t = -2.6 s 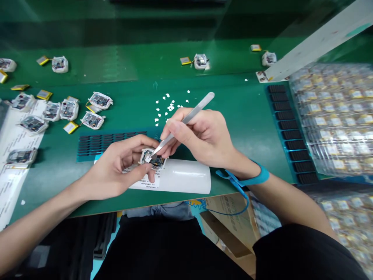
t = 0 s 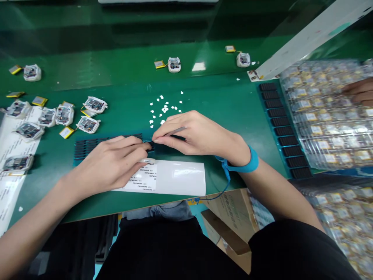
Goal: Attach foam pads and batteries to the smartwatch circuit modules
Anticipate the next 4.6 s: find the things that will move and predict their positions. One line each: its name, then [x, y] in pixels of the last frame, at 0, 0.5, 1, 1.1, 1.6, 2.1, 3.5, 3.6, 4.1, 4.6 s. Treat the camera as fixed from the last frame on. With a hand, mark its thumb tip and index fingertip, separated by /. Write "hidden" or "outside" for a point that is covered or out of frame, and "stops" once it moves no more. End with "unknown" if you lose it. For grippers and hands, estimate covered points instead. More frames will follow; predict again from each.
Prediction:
metal tweezers: [170, 134] [173, 137] [172, 140] [169, 150] [184, 135] [175, 178] [167, 177] [167, 177] [162, 176] [167, 162]
white smartwatch module with battery: [147, 162] [148, 162] [148, 162] [148, 161] [115, 143] [114, 133] [117, 133] [119, 129] [72, 76] [14, 54]
left hand: [168, 159]/[170, 157] [170, 160]/[170, 157] [170, 159]/[171, 157] [171, 159]/[170, 157] [143, 133]/[153, 134] [152, 127]/[148, 132] [156, 131]/[150, 118] [158, 131]/[149, 118] [126, 81]/[116, 66] [41, 40]/[34, 27]
right hand: [182, 139]/[177, 141] [183, 142]/[179, 141] [183, 143]/[178, 143] [182, 144]/[180, 144] [189, 129]/[180, 124] [178, 166]/[169, 156] [172, 165]/[166, 152] [173, 164]/[166, 151] [172, 163]/[168, 149] [179, 143]/[174, 134]

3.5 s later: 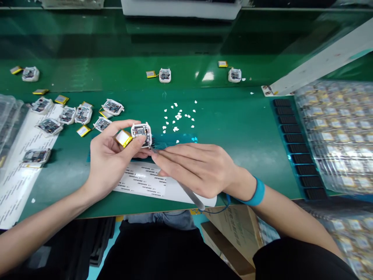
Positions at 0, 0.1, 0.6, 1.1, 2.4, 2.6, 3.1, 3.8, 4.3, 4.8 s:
metal tweezers: [180, 181] [180, 181] [175, 180] [181, 166] [168, 167] [169, 164] [178, 161] [174, 155] [185, 176] [191, 168]
white smartwatch module with battery: [141, 135] [143, 132] [96, 76] [51, 56] stops
white smartwatch module with battery: [235, 75] [235, 75] [235, 75] [235, 75] [235, 75] [209, 71] [179, 64] [157, 173] [147, 164] hidden
left hand: [171, 134]/[165, 122] [172, 135]/[165, 121] [144, 84]/[136, 70] [72, 42]/[67, 30] [211, 99]/[212, 95] [236, 71]/[240, 62] [213, 84]/[211, 75] [189, 162]/[187, 146] [184, 159]/[188, 140] [186, 161]/[189, 141]
right hand: [185, 170]/[180, 156] [186, 169]/[181, 155] [185, 167]/[183, 153] [193, 149]/[190, 139] [185, 161]/[183, 145] [185, 160]/[183, 147] [195, 156]/[195, 147] [185, 151]/[189, 150] [190, 153]/[183, 149] [199, 149]/[185, 152]

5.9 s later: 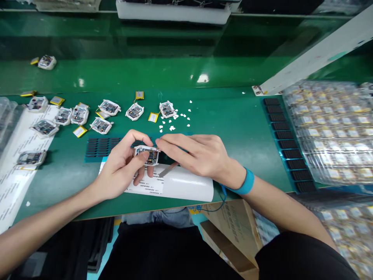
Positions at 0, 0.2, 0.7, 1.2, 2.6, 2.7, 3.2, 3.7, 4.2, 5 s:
metal tweezers: [172, 166] [166, 173] [171, 160] [183, 149] [179, 133] [179, 133] [196, 118] [185, 133] [185, 134] [216, 127]
white smartwatch module with battery: [146, 156] [148, 158] [144, 161] [148, 172] [157, 173] [156, 174] [154, 162] [159, 166] [158, 167] [158, 161]
left hand: [176, 149]/[175, 147] [177, 152]/[176, 147] [173, 157]/[172, 155] [180, 174]/[181, 169] [183, 174]/[190, 173] [183, 173]/[190, 172] [187, 167]/[189, 164] [190, 173]/[193, 167] [189, 176]/[191, 171] [178, 158]/[188, 151]
right hand: [193, 149]/[183, 142] [191, 153]/[181, 145] [179, 157]/[178, 150] [194, 146]/[185, 154] [191, 133]/[194, 151] [193, 133]/[194, 150] [216, 106]/[210, 123] [196, 130]/[196, 140] [194, 132]/[194, 142] [216, 129]/[202, 142]

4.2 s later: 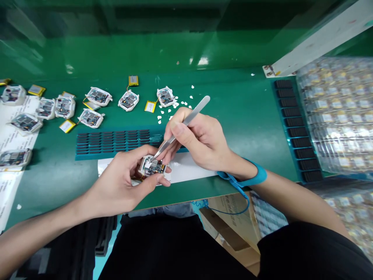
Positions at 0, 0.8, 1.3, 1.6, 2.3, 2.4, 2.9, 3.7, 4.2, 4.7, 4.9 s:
metal tweezers: [182, 126] [220, 116] [174, 130] [173, 133] [178, 134] [178, 131] [193, 124] [172, 170] [169, 172] [185, 172] [179, 169]
white smartwatch module with battery: [153, 166] [153, 159] [148, 154] [151, 158] [151, 158] [152, 157] [127, 165] [110, 125] [118, 130] [117, 129] [124, 130]
left hand: [189, 172]/[191, 168] [176, 153]/[187, 144] [167, 150]/[172, 149] [169, 155]/[175, 153] [171, 154]/[176, 152] [170, 153]/[176, 151] [156, 147]/[170, 151] [153, 123]/[142, 128] [159, 129]/[141, 136] [159, 126]/[152, 108] [164, 130]/[155, 117]
right hand: [194, 123]/[194, 136] [221, 119]/[203, 136] [187, 137]/[193, 138] [186, 139]/[189, 136] [191, 139]/[189, 136] [192, 139]/[187, 138] [202, 122]/[187, 112] [183, 158]/[171, 152] [180, 159]/[168, 152] [186, 157]/[170, 150] [186, 157]/[171, 148]

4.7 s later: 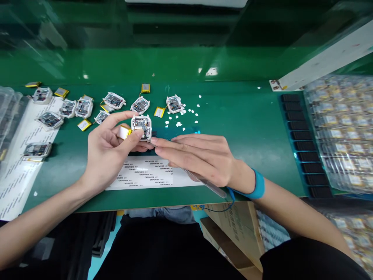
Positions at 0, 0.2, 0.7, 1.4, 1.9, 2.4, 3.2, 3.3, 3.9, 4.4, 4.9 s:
metal tweezers: [191, 172] [185, 169] [172, 174] [176, 165] [200, 130] [188, 153] [188, 171] [189, 174] [192, 163] [190, 151] [192, 157]
white smartwatch module with battery: [141, 128] [146, 129] [102, 59] [81, 54] stops
white smartwatch module with battery: [174, 103] [174, 103] [174, 103] [164, 113] [161, 120] [162, 131] [156, 145] [156, 146] [154, 151] [160, 153] [158, 149]
left hand: [170, 129]/[165, 111] [174, 132]/[167, 120] [146, 65]/[143, 56] [190, 116]/[194, 108] [186, 123]/[193, 114] [188, 127]/[182, 118] [190, 144]/[195, 129] [189, 144]/[196, 131] [186, 146]/[191, 139] [195, 146]/[198, 142] [187, 142]/[194, 135]
right hand: [193, 158]/[179, 151] [192, 159]/[179, 149] [189, 162]/[179, 154] [189, 151]/[181, 147] [216, 121]/[203, 114] [198, 144]/[203, 133] [197, 144]/[192, 137] [198, 144]/[192, 139] [202, 141]/[191, 142] [204, 132]/[195, 133] [203, 135]/[194, 133]

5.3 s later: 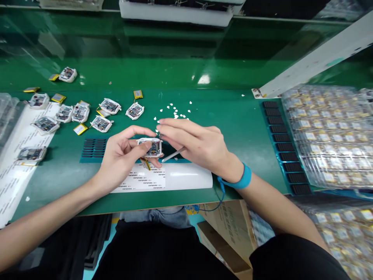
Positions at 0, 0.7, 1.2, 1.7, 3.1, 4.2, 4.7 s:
metal tweezers: [177, 153] [168, 177] [181, 157] [176, 171] [181, 153] [180, 134] [179, 141]
white smartwatch module with battery: [150, 148] [151, 151] [154, 153] [152, 153] [154, 153] [128, 126] [146, 192]
left hand: [178, 139]/[180, 133] [181, 148]/[175, 147] [182, 151]/[174, 149] [180, 148]/[181, 146] [182, 150]/[175, 150] [153, 120]/[156, 118] [168, 190]/[180, 183]
right hand: [198, 131]/[184, 127] [195, 154]/[182, 138] [183, 151]/[181, 142] [186, 149]/[186, 147] [181, 151]/[177, 145] [200, 121]/[186, 148] [188, 141]/[189, 157]

